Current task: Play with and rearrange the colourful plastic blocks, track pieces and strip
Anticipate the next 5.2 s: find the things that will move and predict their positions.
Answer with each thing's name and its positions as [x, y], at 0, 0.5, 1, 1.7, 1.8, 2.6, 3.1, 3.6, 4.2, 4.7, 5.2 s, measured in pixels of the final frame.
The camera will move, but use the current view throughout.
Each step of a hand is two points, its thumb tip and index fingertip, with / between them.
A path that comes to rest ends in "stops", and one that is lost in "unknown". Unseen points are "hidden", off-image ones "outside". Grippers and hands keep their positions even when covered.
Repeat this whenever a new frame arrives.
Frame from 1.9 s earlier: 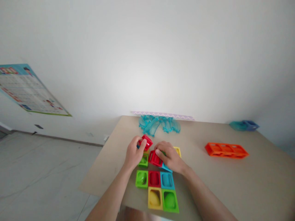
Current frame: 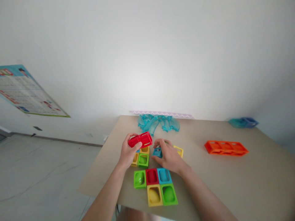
red cube block: [135, 142] [137, 141] [137, 141] [136, 140] [138, 141] [140, 145] [140, 147] [142, 149] [142, 149] [174, 171] [226, 177]
red cube block: [146, 139] [148, 139] [148, 139] [147, 138] [149, 139] [151, 142] [152, 145] [155, 146] [154, 146] [191, 174] [241, 180]
red cube block: [152, 176] [151, 176] [152, 176] [151, 174] [151, 174] [150, 168] [163, 142] [167, 142] [166, 142] [211, 180] [248, 182]
light blue cube block: [158, 152] [153, 151] [160, 157] hidden hidden hidden [161, 160] stops
left hand: [141, 142]/[137, 136] [144, 142]/[139, 136] [144, 142]/[140, 136] [144, 141]/[139, 136] [145, 142]/[141, 136] [147, 145]/[142, 140] [148, 148]/[143, 141] [150, 150]/[148, 142] [150, 149]/[148, 146] [168, 185]/[170, 158] [164, 175]/[163, 159]
right hand: [155, 156]/[155, 147] [148, 174]/[151, 172] [160, 162]/[162, 161] [150, 187]/[154, 173] [150, 187]/[154, 173] [148, 171]/[158, 168] [164, 141]/[162, 143] [160, 144]/[167, 134] [160, 147]/[164, 137] [200, 184]/[193, 166] [248, 182]/[234, 156]

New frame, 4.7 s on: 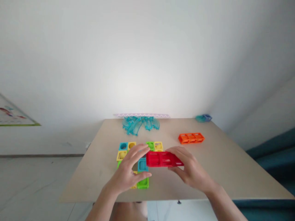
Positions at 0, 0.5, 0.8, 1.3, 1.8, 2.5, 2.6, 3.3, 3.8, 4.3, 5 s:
red cube block: [153, 159] [192, 160] [190, 158] [193, 156] [197, 159] [197, 163] [195, 161] [196, 158] stops
red cube block: [165, 159] [202, 159] [203, 159] [205, 159] stops
red cube block: [177, 160] [203, 158] [214, 158] [218, 157] [222, 158] [223, 161] [221, 160] [216, 158] stops
yellow cube block: [134, 181] [134, 181] [134, 181] [134, 181] [134, 181] [134, 181] [134, 181] [134, 181] [132, 178] [129, 177] [129, 171]
yellow cube block: [159, 147] [159, 147] [159, 147] [159, 147] [159, 147] [159, 147] [159, 147] [159, 147] [154, 141] [156, 147] [156, 175]
green cube block: [143, 182] [143, 182] [143, 182] [143, 182] [143, 182] [143, 182] [143, 182] [143, 182] [143, 182] [137, 182] [137, 172]
green cube block: [150, 146] [150, 146] [150, 146] [150, 146] [150, 146] [150, 146] [150, 146] [150, 146] [147, 144] [148, 146] [152, 162]
left hand: [148, 171]/[149, 149] [147, 167]/[146, 154] stops
right hand: [171, 165]/[166, 152] [205, 159]/[196, 142] [189, 147]/[190, 137] [190, 143]/[192, 135] [192, 144]/[192, 136] [192, 148]/[194, 137] [190, 146]/[193, 136] [160, 168]/[156, 161] [158, 154]/[156, 140] [153, 151]/[154, 147] [154, 175]/[153, 171]

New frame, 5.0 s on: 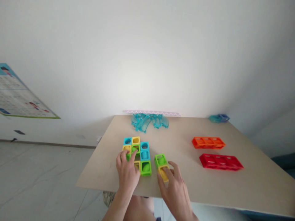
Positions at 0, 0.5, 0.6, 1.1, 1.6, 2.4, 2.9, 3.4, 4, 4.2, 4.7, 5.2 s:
light blue cube block: [145, 147] [145, 147] [145, 147] [151, 147] [151, 145] [136, 144] [135, 144] [131, 128] [139, 138] [140, 138] [139, 143] [137, 147]
light blue cube block: [145, 155] [145, 155] [145, 155] [145, 155] [145, 155] [147, 156] [151, 150] [152, 132] [149, 138] [149, 139] [149, 145] [147, 145]
yellow cube block: [164, 173] [157, 173] stops
left hand: [131, 163]/[137, 151] [132, 164]/[139, 151] [132, 164]/[140, 152] [132, 159]/[139, 152] [132, 160]/[139, 152] [141, 147]/[134, 138] [141, 147]/[133, 136] [131, 127]/[130, 124] [142, 144]/[139, 132] [143, 144]/[140, 133] [143, 147]/[140, 130] [137, 140]/[137, 142]
right hand: [162, 173]/[161, 169] [157, 163]/[156, 156] [152, 156]/[152, 144] [148, 151]/[150, 144] [150, 148]/[153, 149] [145, 156]/[148, 152] [147, 153]/[152, 157] [152, 130]/[152, 137] [147, 135]/[146, 141] [148, 135]/[149, 139] [143, 140]/[146, 134] [140, 147]/[141, 139]

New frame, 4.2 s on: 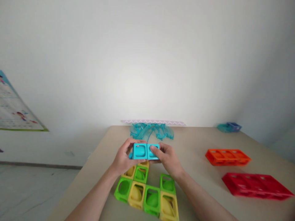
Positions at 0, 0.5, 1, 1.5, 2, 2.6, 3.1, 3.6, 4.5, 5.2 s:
light blue cube block: [140, 151] [140, 158] [138, 163] [138, 164] [142, 152] [173, 141] [210, 142] [219, 147] stops
light blue cube block: [153, 152] [153, 160] [150, 161] [151, 162] [155, 155] [182, 142] [220, 143] [233, 148] [229, 149] [229, 149]
light blue cube block: [131, 155] [130, 154] [129, 153] [125, 147] [130, 149] [161, 142] [202, 143] [207, 147] stops
left hand: [145, 160]/[140, 144] [144, 164]/[141, 140] [136, 156]/[136, 157] [126, 140]/[126, 143] [132, 148]/[133, 137] [132, 152]/[136, 138] [132, 148]/[136, 141] [132, 148]/[136, 142] [141, 153]/[141, 153] [146, 158]/[147, 157]
right hand: [151, 146]/[153, 152] [145, 153]/[148, 146] [141, 165]/[141, 154] [142, 163]/[142, 152] [145, 155]/[147, 145] [181, 147]/[170, 134] [219, 143]/[208, 133] [214, 155]/[209, 144] [176, 186]/[174, 167] [151, 162]/[156, 165]

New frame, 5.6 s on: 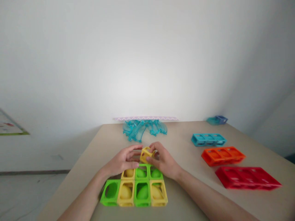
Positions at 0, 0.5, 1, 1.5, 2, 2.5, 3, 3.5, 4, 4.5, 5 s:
yellow cube block: [147, 155] [138, 167] [141, 162] [146, 152] [142, 151] [145, 156] [145, 156] [143, 149] [129, 135] [131, 135] [131, 139]
yellow cube block: [129, 173] [126, 170] [127, 147] [130, 149] [128, 154] [130, 154] [131, 154] [128, 151] [121, 145] [124, 147] [133, 152]
yellow cube block: [126, 193] [126, 193] [126, 193] [126, 193] [126, 193] [126, 193] [126, 193] [126, 193] [126, 193] [126, 193] [145, 183]
green cube block: [111, 192] [111, 192] [111, 192] [111, 192] [111, 192] [111, 192] [111, 192] [111, 192] [111, 192] [111, 192] [131, 183]
green cube block: [142, 193] [142, 193] [142, 193] [142, 193] [142, 193] [142, 193] [142, 193] [142, 193] [142, 193] [142, 193] [156, 184]
green cube block: [155, 173] [155, 173] [155, 173] [155, 173] [155, 173] [155, 173] [155, 173] [155, 173] [155, 173] [155, 173] [169, 162]
left hand: [139, 165]/[144, 147] [137, 163]/[137, 165] [125, 140]/[127, 144] [135, 155]/[130, 153] [135, 157]/[133, 157] [139, 162]/[137, 164] [138, 162]/[135, 166] [137, 154]/[133, 160] [123, 136]/[125, 137] [125, 136]/[125, 136] [131, 145]/[133, 140]
right hand: [147, 158]/[150, 154] [144, 177]/[145, 171] [145, 170]/[149, 165] [147, 158]/[150, 153] [148, 162]/[145, 145] [146, 158]/[148, 145] [148, 153]/[147, 159] [150, 149]/[151, 163] [145, 178]/[141, 160] [149, 199]/[137, 173] [146, 197]/[145, 181]

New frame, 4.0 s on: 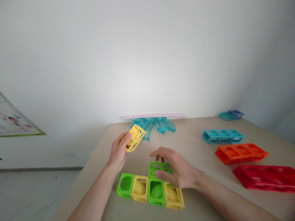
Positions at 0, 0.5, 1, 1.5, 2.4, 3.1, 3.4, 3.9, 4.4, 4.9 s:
yellow cube block: [138, 133] [139, 133] [139, 137] [149, 143] [149, 145] [160, 161] [144, 135] [149, 141] [152, 148] [142, 152]
yellow cube block: [131, 143] [134, 145] [143, 150] [150, 157] [138, 141] [147, 151] [132, 141] [146, 157] [147, 166] [149, 168]
yellow cube block: [140, 188] [140, 188] [158, 181] [159, 180] [164, 151] [170, 146] [165, 149] [164, 153] [165, 156] [157, 146]
green cube block: [125, 185] [125, 185] [144, 181] [144, 183] [155, 169] [153, 190] stops
green cube block: [156, 192] [156, 192] [169, 182] [168, 175] stops
green cube block: [169, 170] [169, 170] [183, 160] [179, 160] stops
left hand: [132, 134]/[134, 135] [133, 134]/[134, 134] [140, 142]/[142, 138] [150, 147]/[144, 150] [146, 144]/[139, 138] [151, 152]/[144, 137] [135, 136]/[136, 136] [145, 148]/[150, 141] [146, 153]/[154, 152] [151, 151]/[145, 143]
right hand: [157, 176]/[151, 158] [162, 198]/[148, 171] [159, 195]/[157, 179] [161, 195]/[157, 179] [165, 158]/[179, 166] [171, 149]/[178, 155] [167, 156]/[176, 161] [173, 156]/[171, 162] [173, 159]/[165, 154] [166, 155]/[160, 140]

